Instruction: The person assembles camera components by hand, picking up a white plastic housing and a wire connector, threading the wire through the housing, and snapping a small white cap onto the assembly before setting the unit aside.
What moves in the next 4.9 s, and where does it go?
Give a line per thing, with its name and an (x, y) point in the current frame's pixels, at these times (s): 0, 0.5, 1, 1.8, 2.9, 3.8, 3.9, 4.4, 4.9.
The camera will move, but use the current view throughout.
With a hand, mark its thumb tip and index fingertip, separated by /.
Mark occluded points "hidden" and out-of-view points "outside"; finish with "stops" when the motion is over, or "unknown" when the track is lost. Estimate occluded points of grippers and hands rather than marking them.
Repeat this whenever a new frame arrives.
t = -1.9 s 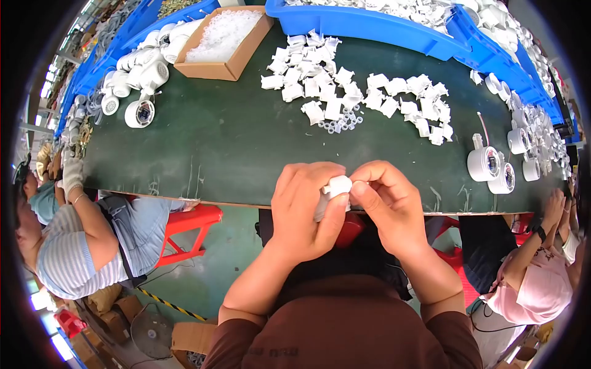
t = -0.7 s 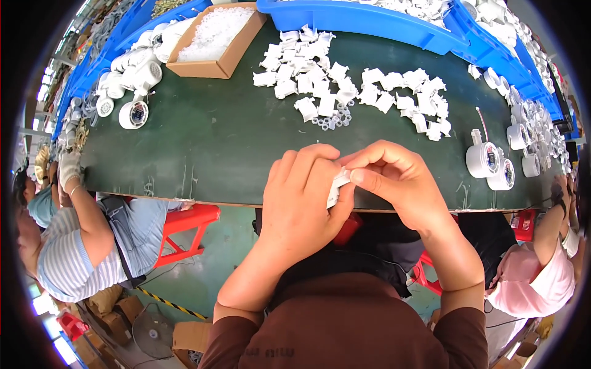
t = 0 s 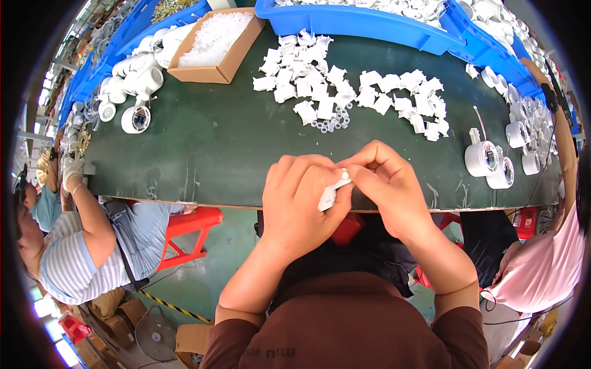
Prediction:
white cylindrical camera housing: (328, 196) (130, 119) stops
white cylindrical camera housing: (480, 159) (480, 159) (445, 158) (357, 193) (359, 192) (345, 179) (343, 180) (343, 186) (316, 188)
small white plastic cap: hidden hidden hidden hidden (428, 131) (356, 177) (355, 179) (348, 174) (332, 170)
left hand: (335, 185)/(335, 172) (200, 150)/(177, 119) (364, 200)/(375, 177) (358, 199)/(362, 168) (358, 186)/(357, 175) (341, 184)/(348, 154) (343, 187)/(348, 155) (355, 189)/(349, 162) (330, 178)/(328, 161)
right hand: (351, 171)/(344, 169) (460, 157)/(495, 133) (424, 169)/(445, 137) (388, 185)/(383, 180) (416, 137)/(421, 123) (355, 196)/(356, 160) (354, 196)/(357, 162) (354, 194)/(354, 165) (364, 132)/(361, 128)

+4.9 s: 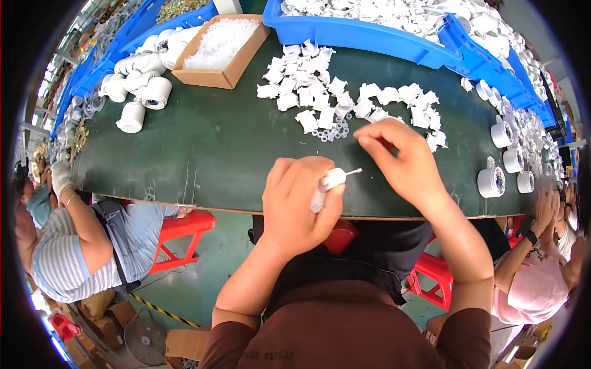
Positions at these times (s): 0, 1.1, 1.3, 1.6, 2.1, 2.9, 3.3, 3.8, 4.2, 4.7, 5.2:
white cylindrical camera housing: (322, 193) (344, 204) (345, 205) (344, 204) (340, 205) (135, 122) stops
white cylindrical camera housing: (491, 182) (491, 182) (491, 182) (491, 182) (491, 182) (431, 189) (341, 186) (344, 198) (348, 189) (350, 196) (342, 198)
small white plastic cap: (334, 177) (353, 193) (351, 195) (349, 193) (353, 192) hidden hidden hidden hidden hidden hidden
left hand: (332, 185)/(331, 168) (350, 199)/(351, 184) (349, 200)/(351, 183) (349, 197)/(350, 181) (343, 202)/(345, 194) (337, 197)/(338, 162) (347, 194)/(338, 155) (351, 204)/(348, 172) (343, 189)/(349, 175) (354, 190)/(354, 180) (349, 188)/(351, 180)
right hand: (365, 142)/(362, 138) (369, 193)/(359, 183) (363, 192)/(357, 184) (361, 186)/(357, 179) (363, 193)/(356, 189) (421, 201)/(446, 168) (368, 196)/(361, 172) (367, 200)/(362, 190) (362, 189)/(364, 182) (378, 180)/(379, 168) (402, 147)/(405, 118)

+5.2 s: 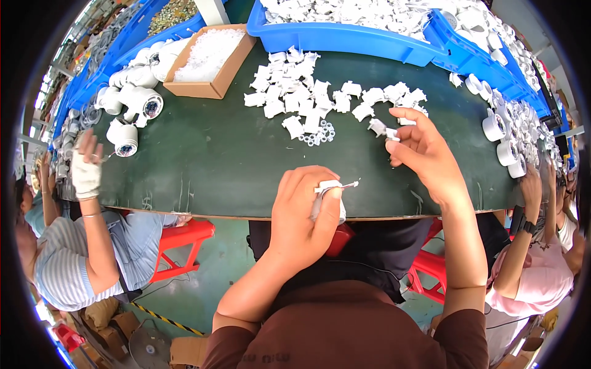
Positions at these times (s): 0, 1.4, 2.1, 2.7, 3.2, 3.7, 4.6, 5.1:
white cylindrical camera housing: (327, 201) (329, 196) (316, 196) (316, 182) (312, 203) (309, 213) (323, 205) (325, 203)
small white plastic cap: (392, 135) (403, 123) (367, 181) (327, 180) (314, 187) (320, 204) (330, 190) (327, 192)
left hand: (334, 191)/(337, 183) (314, 167)/(331, 166) (309, 179)/(312, 170) (314, 188)/(317, 159) (324, 194)/(316, 168) (319, 208)/(318, 188) (328, 200)/(328, 180) (328, 200)/(327, 179)
right hand: (389, 147)/(391, 118) (407, 127)/(406, 118) (360, 197)/(353, 158) (326, 197)/(323, 163) (326, 199)/(324, 169) (333, 204)/(329, 204) (352, 182)/(346, 172) (335, 189)/(330, 179)

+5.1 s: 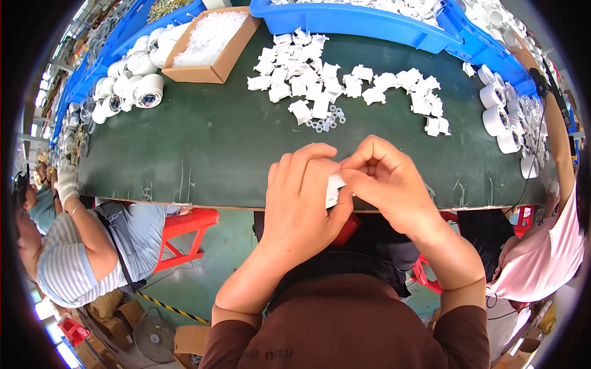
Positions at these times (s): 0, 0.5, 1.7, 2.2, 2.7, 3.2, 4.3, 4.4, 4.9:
white cylindrical camera housing: (333, 192) (323, 196) (148, 110) stops
white cylindrical camera housing: (492, 96) (492, 96) (493, 98) (479, 125) (470, 126) (492, 99) (332, 191) stops
white cylindrical camera housing: (496, 120) (496, 120) (496, 120) (484, 165) (484, 176) stops
white cylindrical camera housing: (509, 139) (509, 139) (509, 139) (502, 185) stops
left hand: (338, 189)/(338, 168) (330, 187)/(333, 174) (231, 153)/(207, 128) (231, 152)/(210, 129) (235, 155)/(217, 132) (242, 168)/(231, 149) (336, 183)/(336, 168) stops
right hand: (345, 178)/(340, 168) (344, 171)/(335, 167) (486, 91)/(493, 81) (465, 134)/(473, 98) (464, 147)/(466, 105) (472, 130)/(478, 80) (351, 178)/(349, 170) (352, 176)/(348, 171) (388, 105)/(383, 88)

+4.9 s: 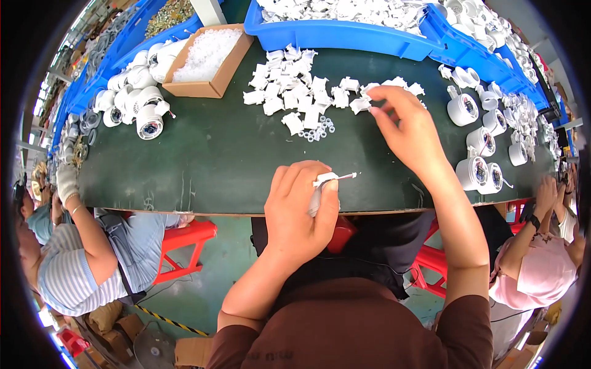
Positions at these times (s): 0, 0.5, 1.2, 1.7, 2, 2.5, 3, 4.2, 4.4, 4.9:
white cylindrical camera housing: (322, 196) (328, 212) (314, 190) (326, 193) (309, 203) (305, 207) (318, 194) (312, 201) (312, 208) (149, 137)
small white plastic cap: (360, 105) (344, 160) (329, 184) (326, 182) (319, 189) (320, 192) (329, 179) (322, 182) (326, 192) hidden
left hand: (328, 184)/(326, 177) (317, 177)/(334, 181) (315, 187)/(316, 163) (329, 198)/(322, 170) (321, 197)/(312, 173) (318, 198)/(317, 178) (326, 190)/(326, 171) (320, 189)/(317, 175) (319, 198)/(318, 187) (197, 171)/(172, 147)
right hand: (374, 114)/(368, 98) (356, 168)/(347, 133) (333, 201)/(327, 171) (329, 205)/(332, 176) (338, 194)/(331, 175) (337, 183)/(332, 183) (340, 132)/(344, 128) (333, 175)/(327, 169) (330, 180)/(325, 178) (456, 172)/(480, 151)

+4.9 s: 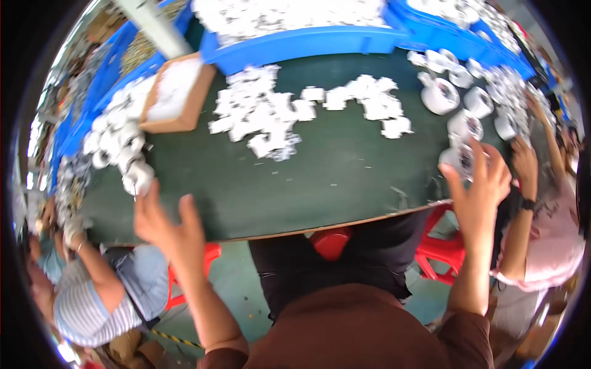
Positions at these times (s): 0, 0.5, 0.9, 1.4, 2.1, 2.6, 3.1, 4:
white cylindrical camera housing: (456, 162) (406, 181) (299, 206) (301, 211) (290, 217) (295, 227) (301, 232) (283, 210)
small white plastic cap: hidden (308, 112) (308, 112) (308, 112) (310, 109) (313, 150) (320, 193) (293, 206)
left hand: (185, 200)/(158, 181) (327, 218)/(320, 186) (318, 207)/(305, 177) (307, 204)/(306, 192) (294, 202)/(300, 195) (294, 208)/(302, 203) (304, 210)/(310, 207) (289, 215)/(288, 184)
right hand: (445, 168)/(468, 142) (402, 194)/(421, 155) (334, 222)/(320, 176) (322, 200)/(318, 193) (317, 117)/(308, 100) (327, 151)/(319, 137) (331, 201)/(311, 182) (298, 223)/(297, 193)

